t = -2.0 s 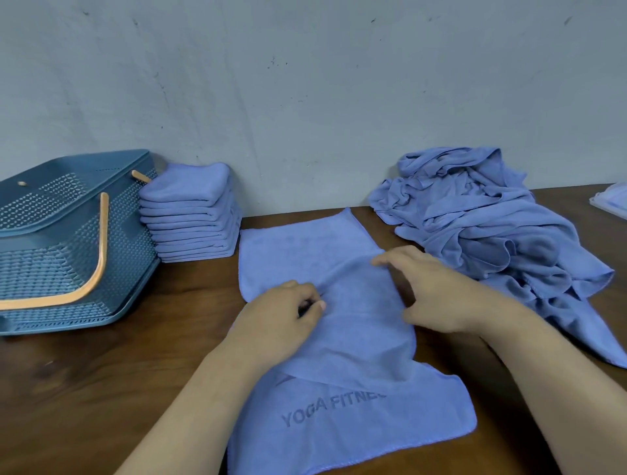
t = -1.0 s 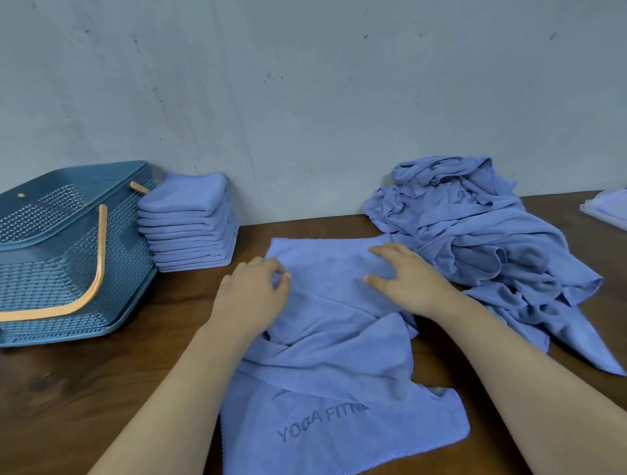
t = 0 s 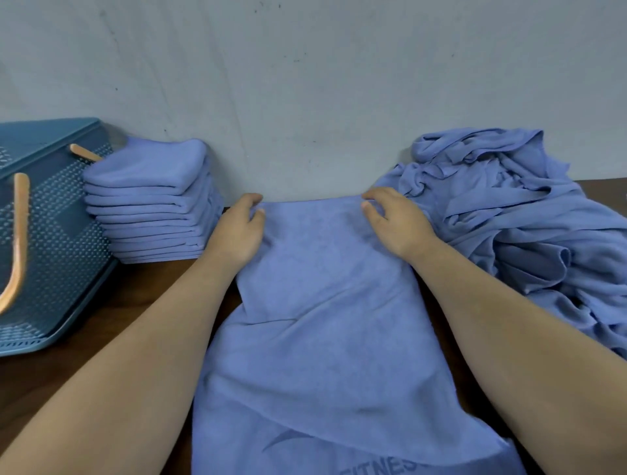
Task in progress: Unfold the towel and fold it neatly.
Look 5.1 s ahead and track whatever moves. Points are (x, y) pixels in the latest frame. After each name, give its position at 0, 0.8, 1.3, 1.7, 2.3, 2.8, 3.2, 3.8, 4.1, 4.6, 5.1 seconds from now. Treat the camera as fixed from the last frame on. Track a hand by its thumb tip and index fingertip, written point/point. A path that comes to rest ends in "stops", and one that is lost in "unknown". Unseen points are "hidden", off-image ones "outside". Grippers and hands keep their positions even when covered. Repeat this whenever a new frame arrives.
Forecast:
blue YOGA FITNESS towel: (328, 318) (339, 357) (339, 388) (336, 411) (363, 472) outside outside (364, 393) (361, 408) stops
left hand: (258, 213)/(259, 200) (218, 346)/(215, 326) (201, 428)/(210, 424) outside outside outside outside (237, 272)/(243, 271) (301, 301)/(304, 271) (289, 303)/(283, 273) (269, 287)/(258, 251)
right hand: (363, 206)/(364, 199) (410, 331)/(403, 330) outside/(458, 419) outside outside outside outside (442, 263)/(436, 261) (373, 298)/(372, 268) (378, 296)/(375, 268) (378, 290)/(382, 248)

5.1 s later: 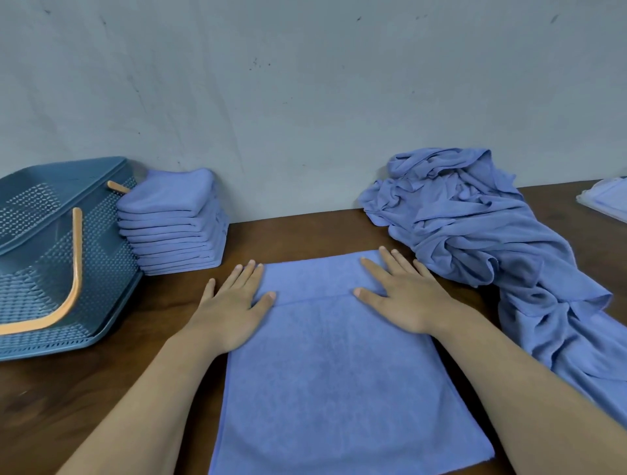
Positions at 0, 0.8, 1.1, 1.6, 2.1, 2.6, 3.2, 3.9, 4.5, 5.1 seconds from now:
blue YOGA FITNESS towel: (335, 360) (335, 360) (336, 379) (336, 394) (333, 374) (331, 352) (334, 395) (332, 384) (332, 380) (331, 379)
left hand: (270, 289)/(260, 260) (243, 302)/(249, 282) (247, 313)/(251, 310) (234, 309)/(227, 313) (252, 299)/(257, 294) (265, 303)/(269, 285) (267, 346)/(259, 328) (250, 304)/(253, 293) (246, 302)/(250, 286) (233, 299)/(250, 291)
right hand: (358, 287)/(363, 253) (398, 294)/(389, 289) (400, 292)/(396, 291) (407, 280)/(413, 286) (395, 288)/(386, 292) (382, 285)/(371, 272) (383, 315)/(377, 296) (394, 288)/(379, 275) (390, 283)/(378, 269) (374, 302)/(363, 280)

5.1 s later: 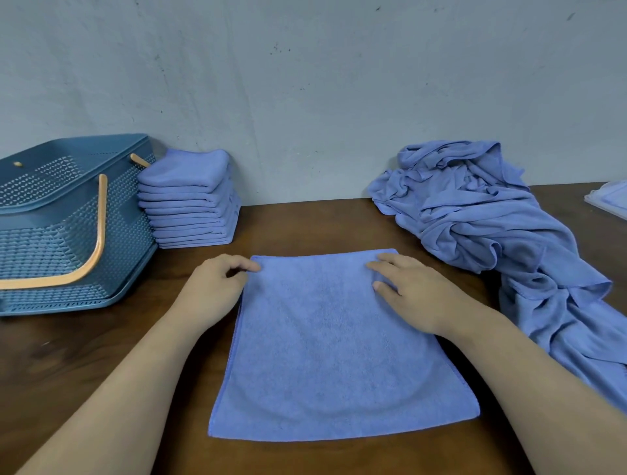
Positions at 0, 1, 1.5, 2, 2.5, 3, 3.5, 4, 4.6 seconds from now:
blue YOGA FITNESS towel: (335, 341) (336, 326) stops
left hand: (243, 272)/(259, 266) (323, 320)/(318, 277) (296, 278)/(283, 246) (322, 315)/(319, 282) (309, 390)/(288, 308) (315, 313)/(314, 280) (321, 296)/(308, 270) (307, 271)/(278, 242) (332, 361)/(331, 317)
right hand: (378, 282)/(368, 262) (376, 279)/(369, 255) (360, 283)/(358, 250) (333, 310)/(332, 276) (387, 384)/(393, 311) (328, 345)/(330, 298) (382, 286)/(381, 257) (358, 276)/(364, 243) (343, 373)/(348, 309)

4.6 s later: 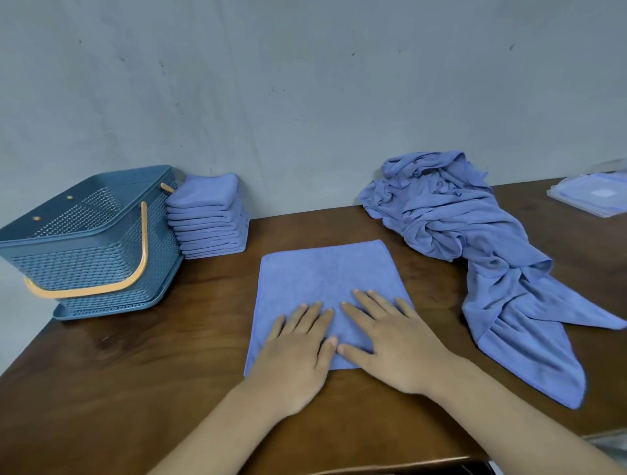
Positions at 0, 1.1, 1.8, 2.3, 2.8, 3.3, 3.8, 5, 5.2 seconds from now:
blue YOGA FITNESS towel: (330, 302) (330, 302) (332, 301) (335, 306) (329, 271) (326, 278) stops
left hand: (332, 334)/(331, 302) (346, 350)/(344, 356) (267, 370)/(278, 353) (259, 358)/(259, 341) (258, 246)/(256, 242) (262, 268)/(271, 266) (265, 273)/(273, 256) (322, 289)/(315, 260) (321, 295)/(303, 257)
right hand: (341, 340)/(343, 295) (371, 370)/(362, 345) (423, 344)/(412, 334) (434, 324)/(420, 314) (388, 227)/(385, 220) (388, 250)/(377, 247) (379, 256)/(376, 252) (328, 282)/(327, 254) (341, 280)/(343, 251)

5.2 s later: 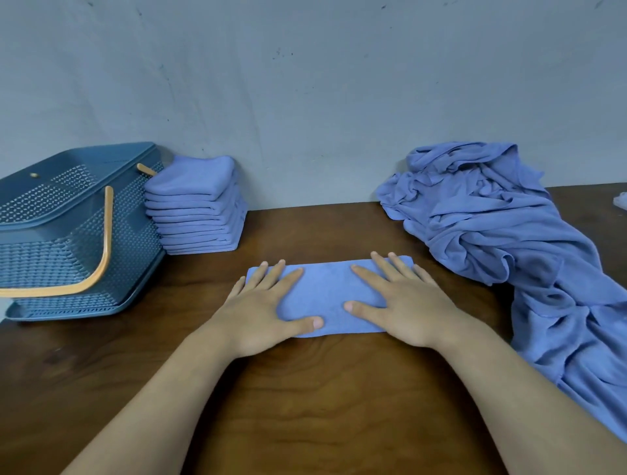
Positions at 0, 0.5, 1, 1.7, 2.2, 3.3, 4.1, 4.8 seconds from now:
left hand: (320, 319)/(303, 265) (266, 265)/(270, 268) (248, 261)/(248, 264) (331, 308)/(316, 261) (338, 320)/(330, 265) (347, 321)/(352, 278) (352, 322)/(353, 275) (270, 293)/(267, 266)
right hand: (347, 302)/(353, 261) (354, 298)/(360, 259) (354, 299)/(360, 260) (349, 291)/(348, 254) (352, 296)/(356, 258) (400, 280)/(403, 257) (392, 298)/(395, 260) (393, 280)/(383, 236)

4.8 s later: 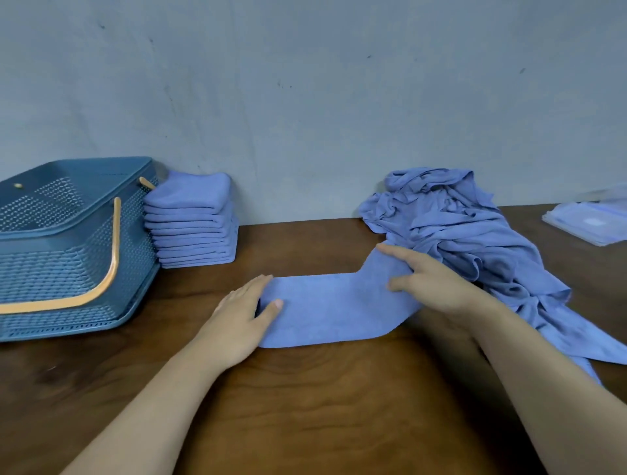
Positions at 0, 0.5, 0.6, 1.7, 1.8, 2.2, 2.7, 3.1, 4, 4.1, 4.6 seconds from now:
blue YOGA FITNESS towel: (341, 306) (304, 312) (302, 312) (304, 307) (301, 308) (301, 308) (301, 308) (301, 307) (304, 307) (304, 305) (306, 279)
left hand: (279, 299)/(270, 275) (261, 298)/(262, 287) (261, 299)/(262, 287) (259, 294)/(265, 285) (259, 295)/(268, 287) (279, 289)/(288, 270) (268, 289)/(261, 289) (273, 268)/(266, 281) (288, 280)/(267, 297) (286, 278)/(271, 294) (275, 246)/(286, 249)
right hand: (389, 282)/(378, 245) (304, 291)/(300, 248) (298, 301)/(295, 259) (298, 297)/(288, 280) (292, 312)/(288, 283) (274, 336)/(274, 283) (335, 287)/(338, 290) (325, 290)/(336, 286) (328, 286)/(333, 291) (327, 282)/(334, 285) (331, 259)/(328, 249)

